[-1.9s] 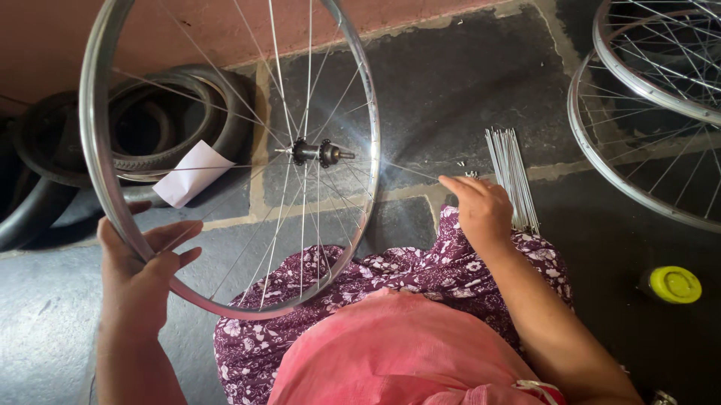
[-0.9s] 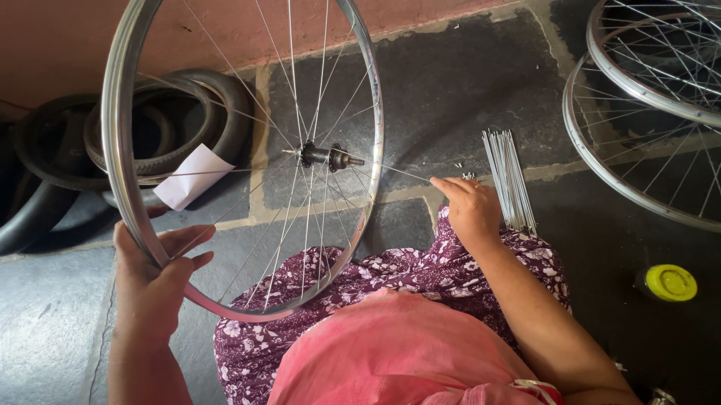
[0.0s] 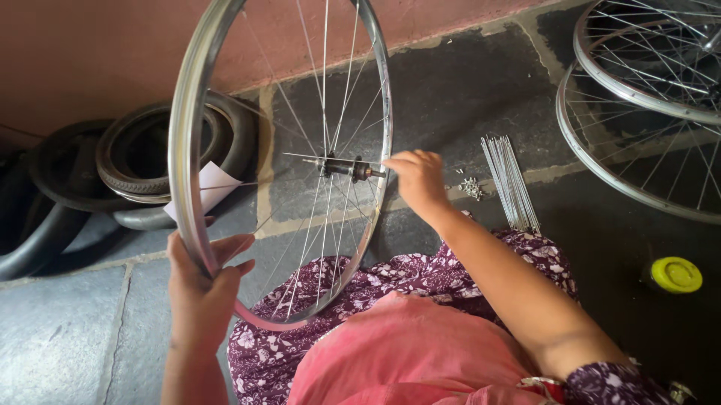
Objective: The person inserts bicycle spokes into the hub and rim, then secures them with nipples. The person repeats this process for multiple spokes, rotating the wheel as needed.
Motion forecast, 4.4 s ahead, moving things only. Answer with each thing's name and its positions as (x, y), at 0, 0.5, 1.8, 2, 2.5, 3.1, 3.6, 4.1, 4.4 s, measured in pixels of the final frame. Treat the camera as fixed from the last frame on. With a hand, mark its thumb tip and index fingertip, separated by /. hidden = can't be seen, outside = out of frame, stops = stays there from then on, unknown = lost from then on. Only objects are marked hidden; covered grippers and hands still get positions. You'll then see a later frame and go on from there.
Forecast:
silver bicycle wheel with black hub: (306, 155) (302, 158) (285, 161) (289, 161) (298, 161) (283, 170) (286, 167) (299, 136) (314, 116)
thin steel spoke: (338, 161) (296, 155) (260, 123) (260, 113) (277, 106) (234, 195) (240, 195) (281, 163) (295, 136)
left hand: (228, 272)/(204, 224) (214, 205)/(227, 181) (215, 73)/(195, 81) (263, 65)/(205, 63) (247, 59)/(267, 50) (135, 217)/(181, 189) (220, 273)/(231, 237) (232, 221)/(240, 176) (251, 184)/(259, 140)
right hand: (396, 168)/(383, 163) (349, 170)/(359, 160) (338, 174)/(346, 161) (339, 173)/(346, 159) (344, 175)/(351, 162) (348, 171)/(342, 169) (360, 179)/(354, 160) (482, 198)/(482, 192) (471, 193)/(482, 191)

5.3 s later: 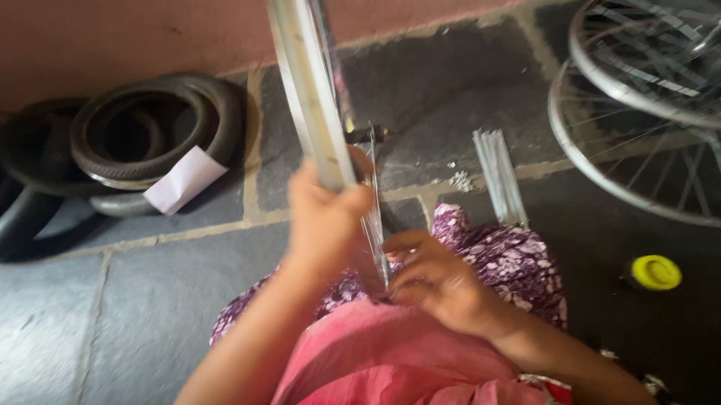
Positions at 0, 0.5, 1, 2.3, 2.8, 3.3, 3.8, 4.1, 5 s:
silver bicycle wheel with black hub: (344, 137) (355, 147) (347, 140) (327, 152) (323, 148) (319, 149) (324, 149) (325, 151) (331, 147)
small metal spoke nipple: hidden hidden hidden (386, 190) (381, 189) (371, 190) (383, 199) stops
left hand: (364, 194)/(364, 172) (388, 209)/(410, 198) (395, 200)/(406, 199) (385, 193)/(396, 181) (383, 191)/(394, 182) (380, 195)/(394, 184) (380, 195)/(401, 183) (383, 195)/(400, 194) (376, 197)/(396, 198)
right hand: (408, 284)/(401, 279) (406, 313)/(401, 310) (406, 316)/(401, 313) (395, 202)/(385, 189) (392, 201)/(381, 188) (389, 211)/(373, 196) (412, 231)/(383, 202) (419, 246)/(414, 211) (412, 292)/(448, 244)

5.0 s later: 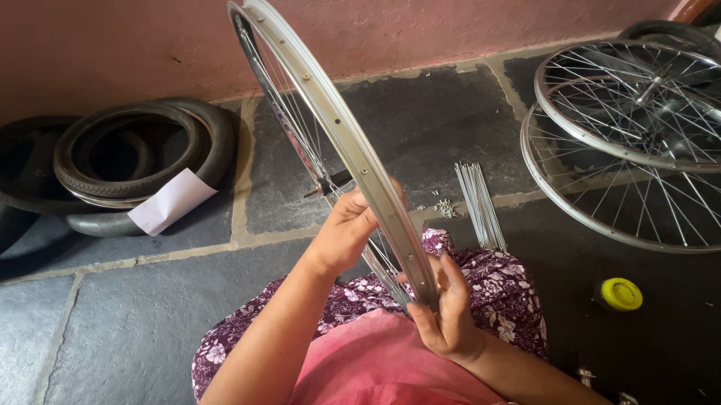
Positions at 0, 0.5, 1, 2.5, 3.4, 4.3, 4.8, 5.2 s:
silver bicycle wheel with black hub: (342, 166) (338, 168) (339, 166) (304, 184) (287, 186) (294, 170) (311, 179) (321, 197)
left hand: (384, 211)/(399, 214) (379, 215)/(388, 205) (380, 212)/(393, 210) (298, 231)/(244, 172) (254, 330)/(220, 264) (257, 302)/(223, 245) (277, 301)/(246, 256) (293, 309)/(250, 272)
right hand: (412, 302)/(447, 256) (411, 307)/(439, 263) (411, 306)/(437, 263) (306, 361)/(295, 329) (346, 300)/(340, 300) (483, 217)/(486, 218) (487, 207)/(500, 200) (479, 209)/(477, 206)

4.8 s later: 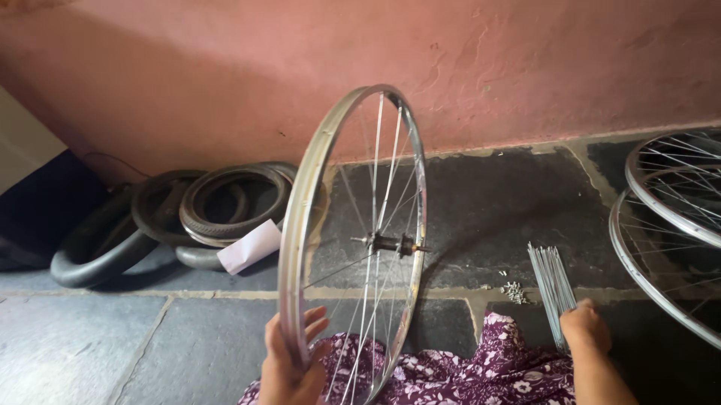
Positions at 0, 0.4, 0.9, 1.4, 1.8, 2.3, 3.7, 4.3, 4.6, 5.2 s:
silver bicycle wheel with black hub: (366, 242) (372, 261) (378, 267) (375, 248) (366, 248) (360, 247) (359, 255) (372, 243) (363, 243) (368, 248)
thin steel spoke: hidden hidden (564, 317) (492, 297) (469, 290) (460, 290) (393, 256) (359, 246) (346, 246) (360, 215)
left hand: (313, 362)/(293, 308) (326, 374)/(292, 324) (324, 388)/(294, 334) (264, 334)/(255, 279) (255, 334)/(249, 280) (252, 337)/(245, 282) (290, 289)/(305, 275) (308, 240)/(311, 237) (299, 240)/(303, 237) (356, 188)/(317, 196)
right hand: (567, 302)/(586, 297) (556, 303)/(554, 299) (556, 314)/(554, 298) (599, 354)/(562, 331) (573, 338)/(541, 323) (554, 330)/(524, 317) (402, 260)/(423, 243) (411, 258)/(433, 242) (412, 260)/(427, 245) (402, 259)/(412, 247)

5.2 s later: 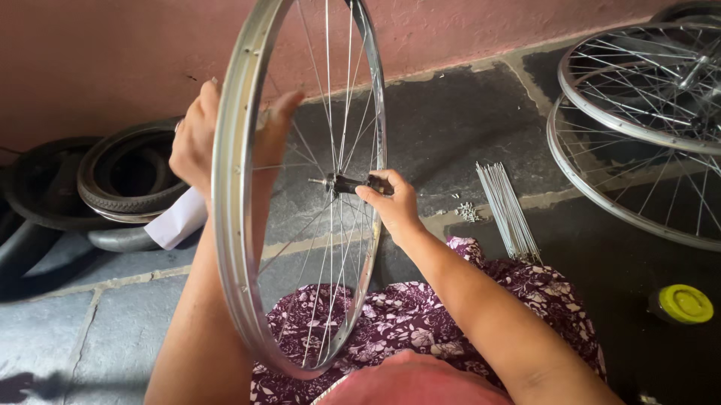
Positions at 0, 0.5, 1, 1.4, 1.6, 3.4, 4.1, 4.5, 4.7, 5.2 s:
silver bicycle wheel with black hub: (318, 180) (312, 181) (322, 186) (315, 190) (319, 189) (464, 114) (471, 117) (477, 117) (471, 122) (494, 90)
thin steel spoke: (300, 135) (288, 140) (288, 215) (288, 249) (298, 253) hidden hidden hidden hidden hidden
left hand: (288, 100)/(237, 116) (258, 103)/(278, 96) (252, 229)/(262, 213) (271, 318)/(251, 275) (277, 336)/(268, 288) (428, 99)/(422, 93) (472, 75)/(464, 72) (484, 91)/(476, 89) (472, 112)/(465, 111) (478, 76)/(464, 72)
right hand: (358, 189)/(367, 175) (357, 190)/(366, 175) (363, 192)/(371, 172) (372, 195)/(363, 188) (373, 199)/(362, 191) (609, 274)/(610, 271) (592, 261)/(599, 256) (521, 252)/(517, 243) (495, 240)/(498, 237) (492, 259)/(484, 241)

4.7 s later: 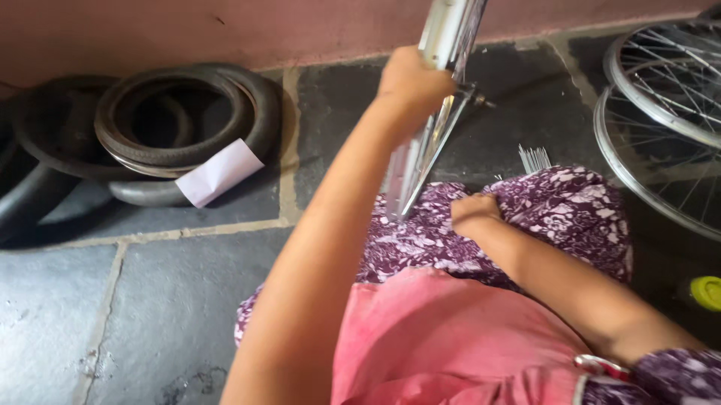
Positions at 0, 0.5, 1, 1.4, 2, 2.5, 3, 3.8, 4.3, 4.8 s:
silver bicycle wheel with black hub: (442, 92) (469, 60) (429, 51) (431, 57) (445, 58) (431, 66) (459, 59) (434, 61) (420, 71) (404, 81)
thin steel spoke: hidden hidden (416, 26) hidden hidden hidden hidden (433, 50) (400, 72) (378, 92)
pile of small spoke nipples: (505, 192) (505, 192) (505, 192) (505, 192) (505, 192) (505, 192) (505, 192) (490, 206) (479, 205) (470, 171)
left hand: (443, 81)/(436, 80) (452, 40)/(439, 35) outside (384, 25)/(389, 14) (461, 84)/(472, 34) (422, 85)/(444, 37) (431, 63)/(458, 19) (382, 58)/(393, 27) (350, 70)/(351, 55) (324, 114)/(321, 92)
right hand: (458, 220)/(461, 216) (451, 238)/(446, 219) (435, 238)/(422, 223) (429, 243)/(424, 225) (412, 241)/(409, 230) (440, 201)/(440, 190) (454, 236)/(455, 239) (500, 208)/(471, 226) (480, 219)/(469, 219) (463, 180)/(459, 175)

